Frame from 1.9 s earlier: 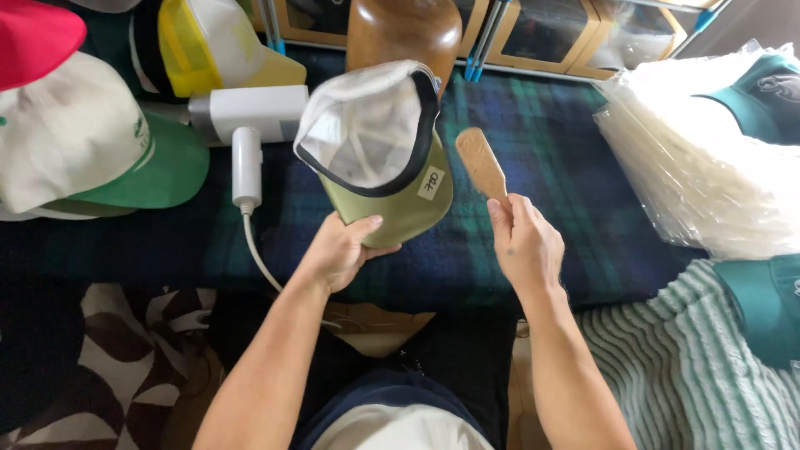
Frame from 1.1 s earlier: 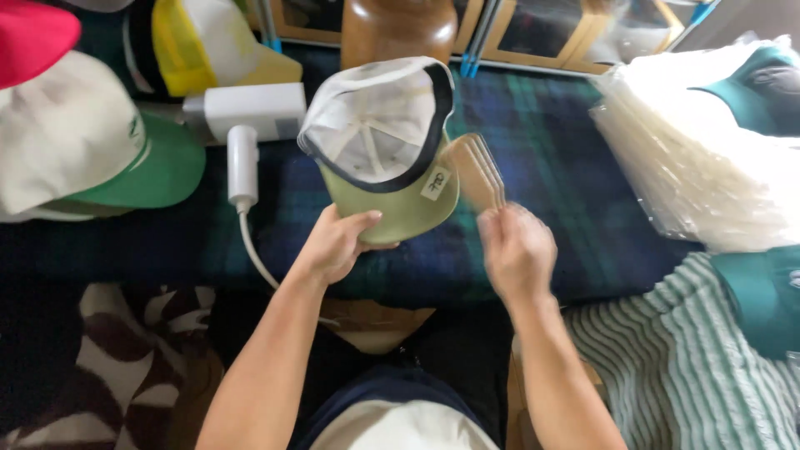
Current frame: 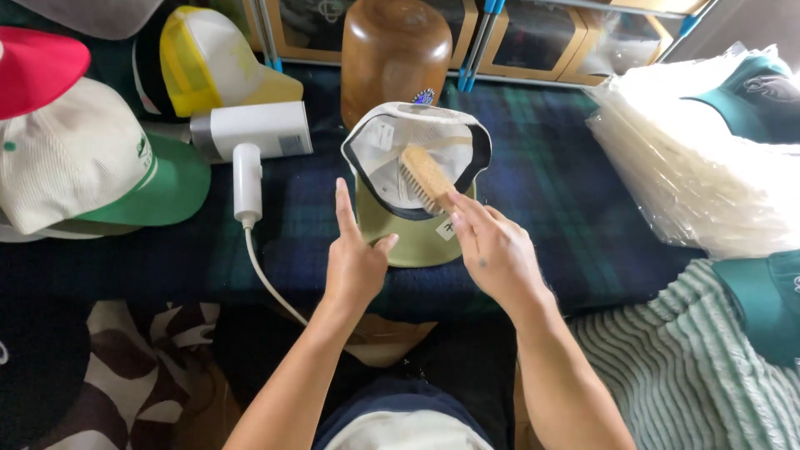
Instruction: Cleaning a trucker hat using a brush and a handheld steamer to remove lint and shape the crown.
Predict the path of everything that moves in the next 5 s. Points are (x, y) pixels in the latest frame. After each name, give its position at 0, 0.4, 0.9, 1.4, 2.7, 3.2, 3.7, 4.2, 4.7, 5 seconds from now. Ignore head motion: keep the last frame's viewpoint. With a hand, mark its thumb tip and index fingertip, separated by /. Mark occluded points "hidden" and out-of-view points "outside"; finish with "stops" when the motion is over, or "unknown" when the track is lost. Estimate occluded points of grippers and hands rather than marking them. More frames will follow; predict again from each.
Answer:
wooden brush: (430, 181) (457, 179) (398, 202) (431, 167) (432, 202) (454, 174) (429, 206) (460, 162) (399, 196) (436, 227)
left hand: (393, 242)/(340, 188) (390, 246)/(366, 195) (393, 246)/(350, 192) (389, 246)/(347, 193) (390, 249)/(348, 197) (393, 247)/(355, 196) (392, 239)/(362, 184) (386, 238)/(357, 183) (387, 244)/(355, 194) (383, 241)/(355, 192)
right hand: (455, 215)/(446, 193) (475, 208)/(479, 204) (426, 213)/(408, 202) (454, 192)/(452, 197) (451, 216)/(455, 219) (471, 199)/(471, 190) (482, 212)/(485, 211) (469, 190)/(475, 190) (425, 217)/(416, 201) (463, 266)/(460, 246)

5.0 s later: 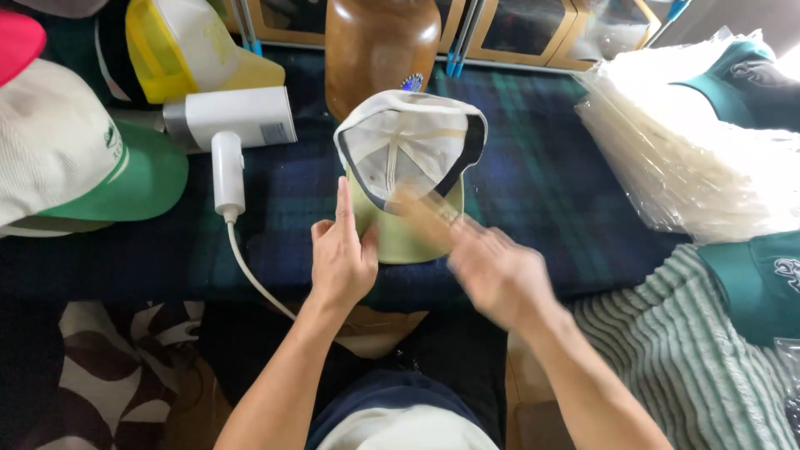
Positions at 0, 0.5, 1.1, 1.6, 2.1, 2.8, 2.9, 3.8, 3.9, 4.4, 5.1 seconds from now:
white cap with olive green brim: (408, 175) (405, 177) (405, 173) (403, 177) (401, 176) (409, 175) (405, 175) (419, 166) (421, 147) (392, 166) (395, 164)
wooden brush: (426, 216) (475, 203) (431, 231) (467, 150) (376, 183) (407, 156) (384, 174) (472, 139) (455, 128) (455, 182) (448, 181)
left hand: (372, 232)/(341, 181) (373, 230)/(340, 182) (369, 223)/(340, 179) (368, 228)/(335, 184) (366, 226)/(333, 188) (375, 227)/(349, 184) (373, 225)/(346, 183) (367, 199)/(360, 157) (366, 173)/(367, 131) (343, 148)/(339, 107) (332, 194)/(326, 185)
right hand: (454, 256)/(451, 236) (497, 237)/(502, 221) (461, 258)/(458, 240) (484, 176)/(490, 168) (400, 194)/(404, 199) (446, 165)/(443, 161) (415, 196)/(419, 200) (488, 164)/(489, 153) (482, 171)/(476, 146) (469, 206)/(468, 195) (473, 212)/(470, 201)

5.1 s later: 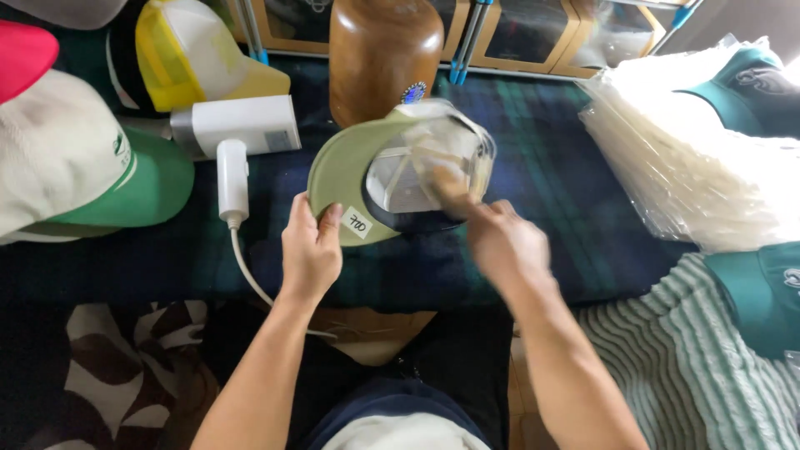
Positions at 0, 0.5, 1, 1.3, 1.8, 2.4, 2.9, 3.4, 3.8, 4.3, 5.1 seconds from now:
white cap with olive green brim: (398, 174) (394, 169) (394, 181) (393, 177) (406, 184) (392, 180) (390, 176) (410, 186) (410, 186) (401, 174) (431, 167)
wooden brush: (451, 191) (418, 217) (459, 187) (436, 195) (460, 177) (389, 201) (437, 213) (465, 189) (424, 210) (480, 212) (432, 203)
left hand: (336, 204)/(329, 195) (335, 202)/(325, 191) (341, 216)/(321, 191) (342, 216)/(322, 186) (351, 221)/(329, 189) (353, 221)/(335, 205) (343, 213)/(324, 191) (354, 205)/(340, 174) (358, 209)/(343, 177) (381, 133)/(380, 62) (394, 154)/(403, 136)
right hand: (476, 222)/(473, 211) (446, 250)/(436, 239) (468, 216)/(471, 212) (460, 234)/(459, 228) (472, 217)/(473, 195) (469, 234)/(469, 219) (466, 240)/(463, 225) (474, 223)/(472, 203) (440, 236)/(438, 240) (505, 261)/(505, 232) (470, 245)/(461, 234)

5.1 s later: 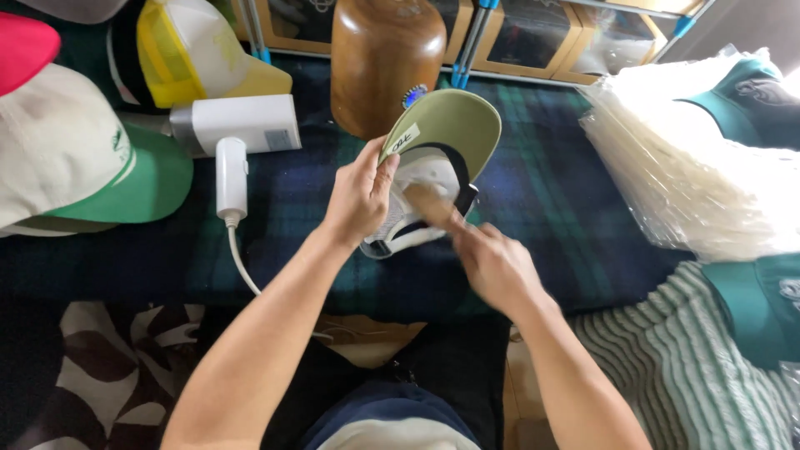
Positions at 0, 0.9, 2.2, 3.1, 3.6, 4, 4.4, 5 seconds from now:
white cap with olive green brim: (431, 171) (436, 175) (460, 164) (455, 175) (469, 177) (473, 181) (460, 174) (444, 170)
wooden brush: (432, 207) (419, 201) (455, 198) (442, 225) (479, 201) (471, 191) (444, 206) (429, 230)
left hand: (395, 158)/(404, 140) (401, 155)/(408, 143) (436, 134)/(443, 121) (431, 150)/(442, 139) (448, 153)/(458, 139) (447, 158)/(458, 144) (428, 151)/(435, 140) (429, 124)/(427, 115)
right hand: (469, 250)/(461, 239) (446, 220)/(442, 212) (482, 228)/(480, 212) (483, 247)/(478, 233) (504, 235)/(495, 213) (492, 228)/(488, 205) (468, 230)/(466, 223) (462, 252)/(457, 241)

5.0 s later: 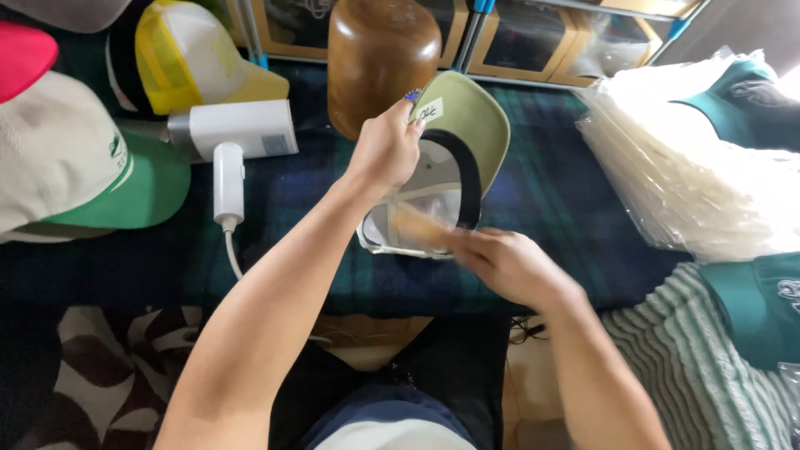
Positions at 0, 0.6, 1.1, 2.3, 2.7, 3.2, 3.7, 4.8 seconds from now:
white cap with olive green brim: (438, 169) (446, 176) (442, 175) (450, 168) (451, 169) (438, 165) (397, 184) (374, 194)
wooden brush: (422, 229) (458, 198) (430, 239) (466, 211) (456, 173) (434, 203) (471, 173) (403, 222)
left hand: (422, 123)/(420, 113) (436, 140)/(437, 133) (428, 136)/(431, 126) (443, 153)/(448, 130) (433, 145)/(440, 131) (404, 141)/(408, 128) (341, 234)/(305, 185) (312, 235)/(303, 219)
right hand: (456, 251)/(450, 240) (485, 227)/(487, 225) (473, 232)/(459, 211) (484, 245)/(483, 230) (482, 209)/(469, 183) (455, 225)/(446, 216) (492, 208)/(493, 184) (446, 251)/(441, 248)

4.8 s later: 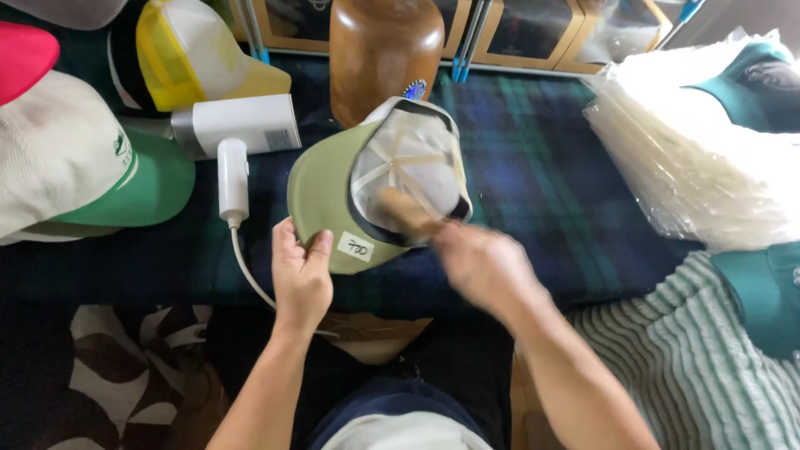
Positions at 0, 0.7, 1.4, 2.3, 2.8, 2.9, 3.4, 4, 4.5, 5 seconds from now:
white cap with olive green brim: (379, 188) (389, 196) (419, 173) (415, 184) (406, 183) (415, 187) (415, 184) (418, 184) (425, 186) (418, 184)
wooden brush: (409, 215) (415, 197) (438, 121) (433, 166) (409, 171) (430, 142) (448, 138) (449, 156) (472, 148) (453, 165)
left hand: (318, 230)/(308, 214) (345, 248)/(329, 235) (370, 229)/(355, 232) (377, 235)/(360, 232) (377, 235)/(357, 201) (378, 236)/(355, 203) (378, 234)/(355, 199) (377, 234)/(356, 198) (383, 224)/(371, 185) (379, 172)/(392, 145)
right hand: (453, 244)/(448, 241) (449, 218)/(448, 213) (470, 157)/(467, 130) (451, 191)/(459, 192) (437, 191)/(443, 193) (454, 165)/(449, 156) (473, 157)/(483, 152) (474, 177)/(494, 168) (486, 177)/(502, 178) (475, 204)/(481, 204)

